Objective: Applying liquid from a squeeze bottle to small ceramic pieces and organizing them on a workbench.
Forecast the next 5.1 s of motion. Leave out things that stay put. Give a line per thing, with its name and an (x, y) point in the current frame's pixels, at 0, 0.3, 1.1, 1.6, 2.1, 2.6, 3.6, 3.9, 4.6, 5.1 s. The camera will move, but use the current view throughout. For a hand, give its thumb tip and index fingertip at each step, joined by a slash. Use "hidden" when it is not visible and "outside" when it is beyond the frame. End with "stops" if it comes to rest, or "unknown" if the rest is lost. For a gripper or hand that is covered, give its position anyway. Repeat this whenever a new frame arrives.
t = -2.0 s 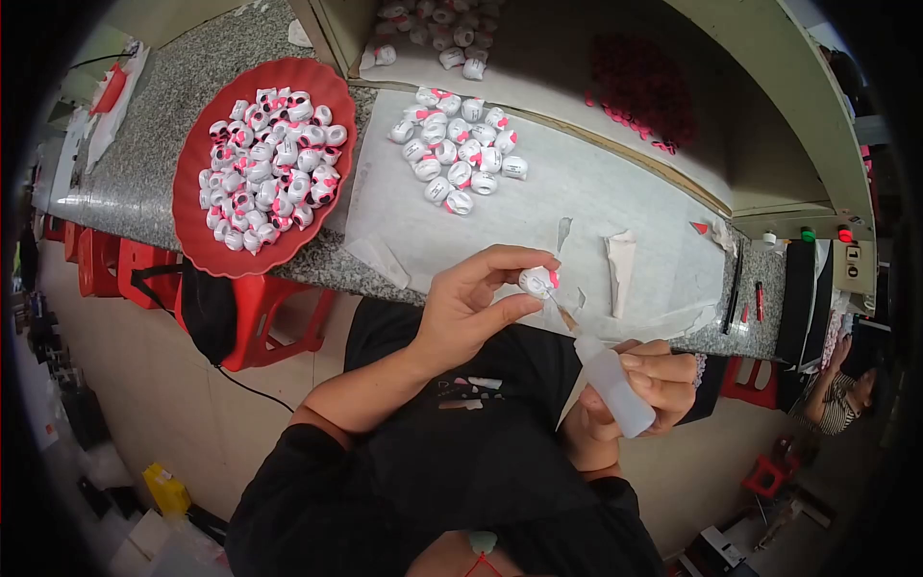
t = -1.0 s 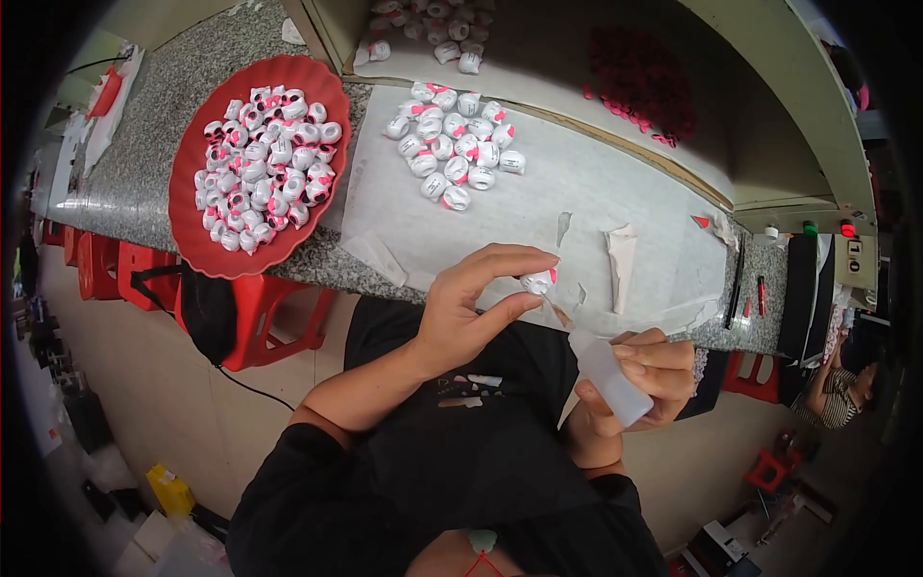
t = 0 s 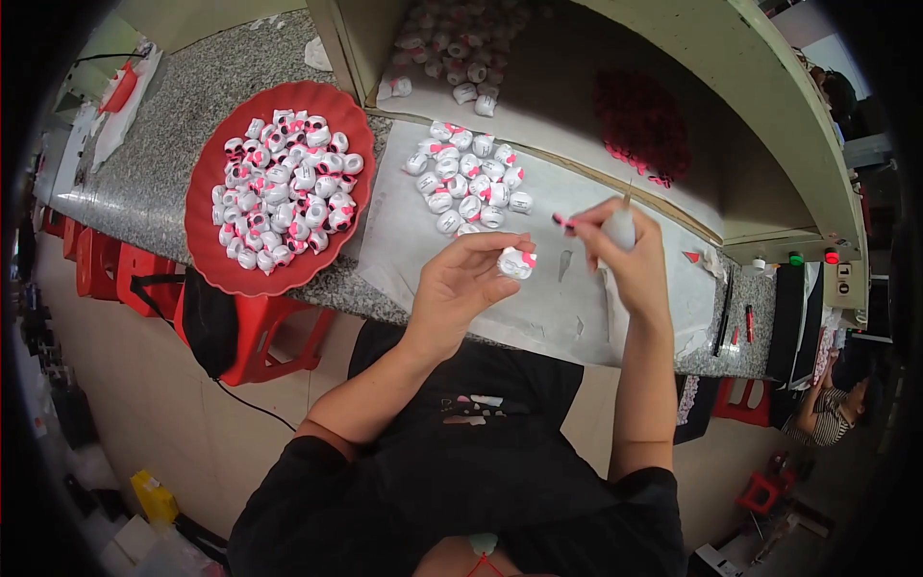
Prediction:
translucent squeeze bottle: (620, 228) (606, 288) (606, 333) (601, 341) (598, 344) (598, 339) (637, 339) (599, 342) (606, 342) (571, 323)
white and pink ceramic piece: (516, 263) (548, 296) (554, 314) (560, 335) (556, 330) (555, 327) (549, 301) (546, 304) (552, 310) (520, 299)
small pink and black part: (562, 222) (560, 248) (552, 323) (566, 340) (564, 336) (563, 333) (555, 311) (552, 314) (555, 321) (527, 304)
crumpled white tissue: (611, 296) (611, 296) (611, 296) (611, 296) (611, 296) (611, 296) (606, 311) (567, 311) (635, 281) (635, 281)
left hand: (515, 286)/(516, 239) (542, 320)/(550, 275) (546, 334)/(553, 299) (543, 344)/(556, 325) (539, 342)/(558, 317) (539, 341)/(557, 315) (542, 314)/(542, 287) (543, 323)/(543, 295) (543, 323)/(547, 297) (506, 311)/(510, 282)
right hand: (581, 231)/(580, 227) (566, 289)/(569, 285) (563, 332)/(578, 312) (551, 358)/(568, 321) (552, 348)/(561, 315) (553, 345)/(560, 313) (603, 321)/(615, 314) (564, 326)/(577, 315) (565, 335)/(581, 292) (528, 322)/(544, 274)

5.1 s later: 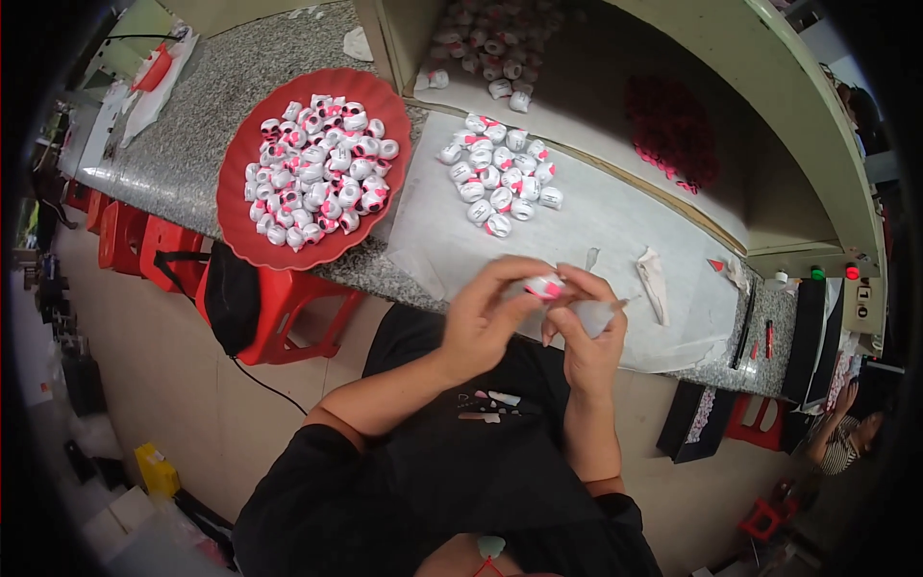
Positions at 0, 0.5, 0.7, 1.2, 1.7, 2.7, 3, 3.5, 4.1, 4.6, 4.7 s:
translucent squeeze bottle: (593, 316) (629, 318) (640, 316) (678, 382) (642, 396) (645, 397) (639, 393) (666, 344) (630, 110) stops
white and pink ceramic piece: (499, 225) (498, 223) (530, 236) (590, 293) (584, 294) (582, 295) (582, 301) (544, 259) (505, 243) (519, 248) (522, 252)
left hand: (529, 298)/(535, 270) (486, 238)/(504, 214) (522, 260)/(526, 236) (581, 309)/(585, 267) (576, 314)/(582, 270) (574, 316)/(579, 271) (573, 327)/(584, 283) (540, 284)/(538, 239) (503, 266)/(497, 225) (516, 272)/(511, 229) (520, 275)/(517, 231)
right hand: (550, 312)/(569, 266) (625, 329)/(642, 293) (639, 326)/(646, 301) (663, 396)/(699, 373) (607, 392)/(663, 388) (607, 399)/(663, 392) (602, 393)/(657, 387) (641, 344)/(689, 338) (624, 110)/(636, 97) stops

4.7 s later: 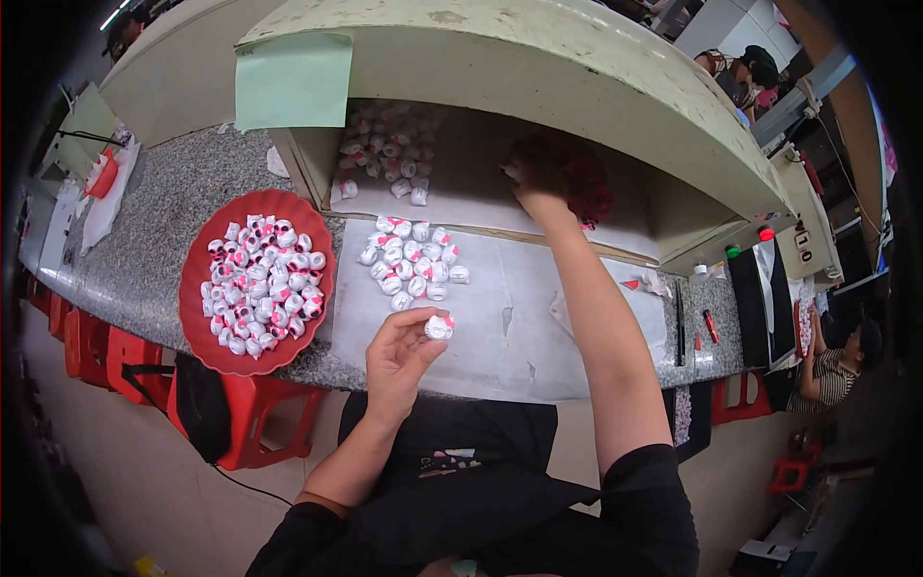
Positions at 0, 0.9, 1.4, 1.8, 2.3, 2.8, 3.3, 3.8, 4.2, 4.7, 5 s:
translucent squeeze bottle: (513, 172) (574, 350) (552, 363) (535, 373) (542, 382) (542, 382) (542, 384) (539, 375) (545, 387) (538, 358) (542, 351)
white and pink ceramic piece: (438, 327) (482, 338) (494, 352) (495, 367) (503, 378) (499, 372) (502, 375) (501, 368) (506, 383) hidden hidden
white and pink ceramic piece: (401, 300) (401, 300) (401, 300) (401, 300) (401, 300) (401, 300) (401, 300) (401, 300) (401, 300) (390, 294) (421, 310)
small pink and black part: hidden (522, 350) (498, 362) (496, 376) (509, 383) (505, 377) (508, 380) (507, 372) (512, 388) hidden hidden
left hand: (442, 346)/(431, 311) (480, 359)/(473, 319) (490, 369)/(493, 343) (483, 380)/(488, 351) (495, 393)/(495, 374) (485, 384)/(494, 362) (489, 393)/(496, 364) (489, 383)/(496, 359) (498, 399)/(499, 381) (394, 319)/(402, 300) (401, 324)/(408, 310)
right hand: (511, 173)/(518, 158) (531, 349)/(539, 344) (510, 364)/(520, 359) (496, 385)/(498, 346) (501, 391)/(506, 369) (499, 388)/(500, 357) (502, 388)/(504, 360) (502, 381)/(502, 352) (508, 399)/(511, 375) (540, 366)/(538, 337) (545, 358)/(541, 336)

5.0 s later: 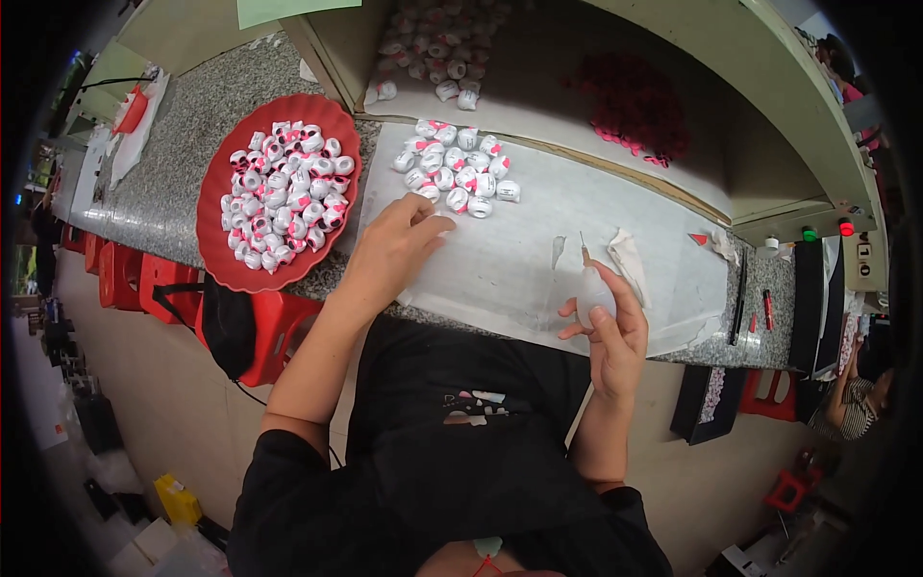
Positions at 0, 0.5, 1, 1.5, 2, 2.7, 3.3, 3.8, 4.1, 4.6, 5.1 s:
translucent squeeze bottle: (594, 297) (656, 342) (604, 383) (602, 384) (596, 387) (603, 373) (590, 79) (590, 99) (626, 167) (588, 297) (565, 317)
white and pink ceramic piece: (458, 229) (533, 278) (531, 288) (528, 290) (533, 294) (527, 290) (489, 254) (492, 255) (484, 253) (517, 279) (518, 296)
small pink and black part: hidden hidden hidden hidden hidden hidden hidden hidden (572, 172) (521, 295) (519, 306)
left hand: (434, 244)/(444, 228) (526, 286)/(540, 261) (518, 308)/(527, 263) (518, 309)/(525, 266) (521, 313)/(531, 271) (518, 313)/(529, 275) (485, 280)/(488, 241) (486, 281)/(488, 240) (481, 277)/(478, 233) (507, 300)/(513, 266) (505, 314)/(510, 281)
right hand: (595, 307)/(595, 279) (642, 352)/(673, 332) (567, 391)/(623, 372) (566, 392)/(621, 380) (559, 394)/(614, 380) (570, 378)/(623, 365) (583, 83)/(585, 67) (577, 114)/(581, 111) (590, 175)/(596, 174) (537, 300)/(545, 291) (520, 321)/(533, 284)

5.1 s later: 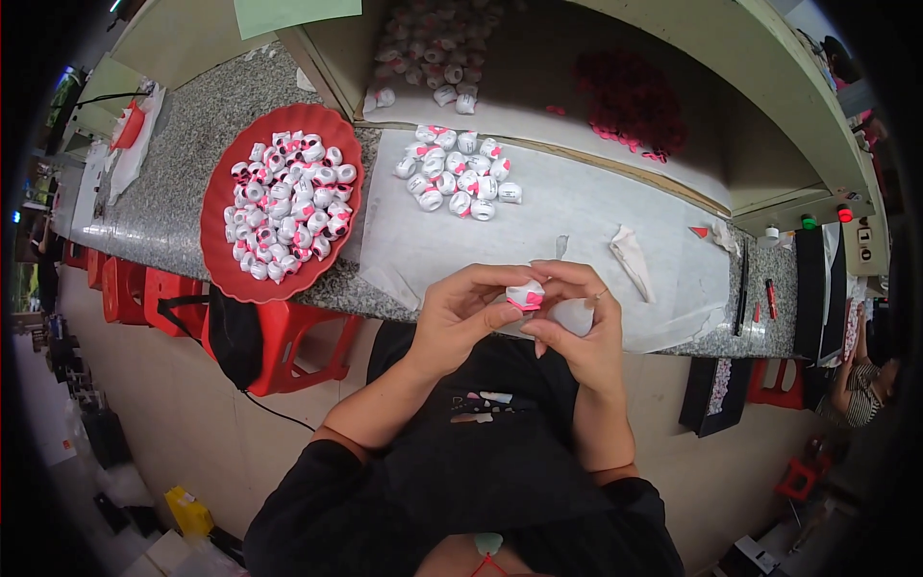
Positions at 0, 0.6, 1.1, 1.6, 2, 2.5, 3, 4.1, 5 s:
translucent squeeze bottle: (573, 314) (583, 316) (584, 316) (642, 268) (566, 325) (568, 326) (680, 319) (587, 301) (648, 281)
white and pink ceramic piece: (525, 296) (537, 307) (539, 300) (522, 269) (516, 277) (520, 269) (520, 244) (532, 281) hidden
small pink and black part: (526, 306) (543, 314) (545, 307) (529, 281) (528, 273) (527, 264) (526, 255) (536, 290) hidden
crumpled white tissue: (630, 260) (630, 260) (630, 260) (621, 247) (525, 275) (534, 269) (649, 276) (649, 268) (631, 254)
left hand: (513, 314)/(517, 281) (520, 320)/(538, 292) (522, 318)/(534, 285) (510, 285)/(520, 254) (515, 291)/(518, 258) (515, 286)/(519, 256) (509, 261)/(515, 230) (522, 295)/(527, 266) unknown
right hand: (528, 320)/(540, 283) (534, 324)/(546, 294) (538, 320)/(544, 287) (634, 266)/(638, 254) (543, 298)/(544, 284) (551, 295)/(560, 282) (650, 302)/(666, 288) (540, 299)/(542, 271) (642, 281)/(645, 266)

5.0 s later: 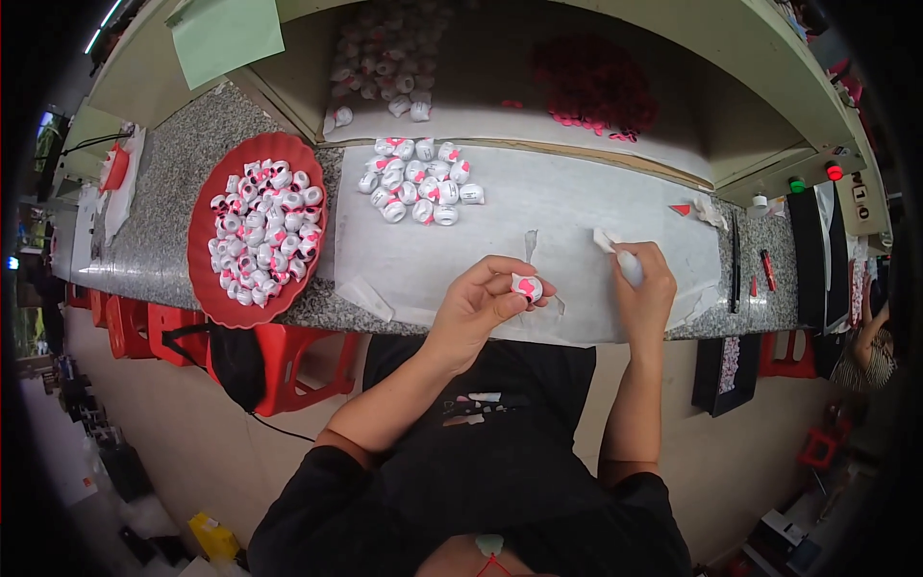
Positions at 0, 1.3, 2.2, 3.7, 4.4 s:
translucent squeeze bottle: (629, 267) (574, 315) (620, 306) (561, 364) (563, 367)
white and pink ceramic piece: hidden (517, 285) (516, 288) (520, 302) (520, 309)
small pink and black part: hidden (523, 291) (518, 298) (520, 311) (523, 317)
crumpled white tissue: (606, 241) (566, 242) stops
red triangular scraper: (681, 209) (537, 293) (563, 244) stops
right hand: (623, 267)/(624, 251) (543, 302)/(543, 289) (579, 293)/(591, 274) (534, 332)/(533, 320) (535, 330)/(539, 317)

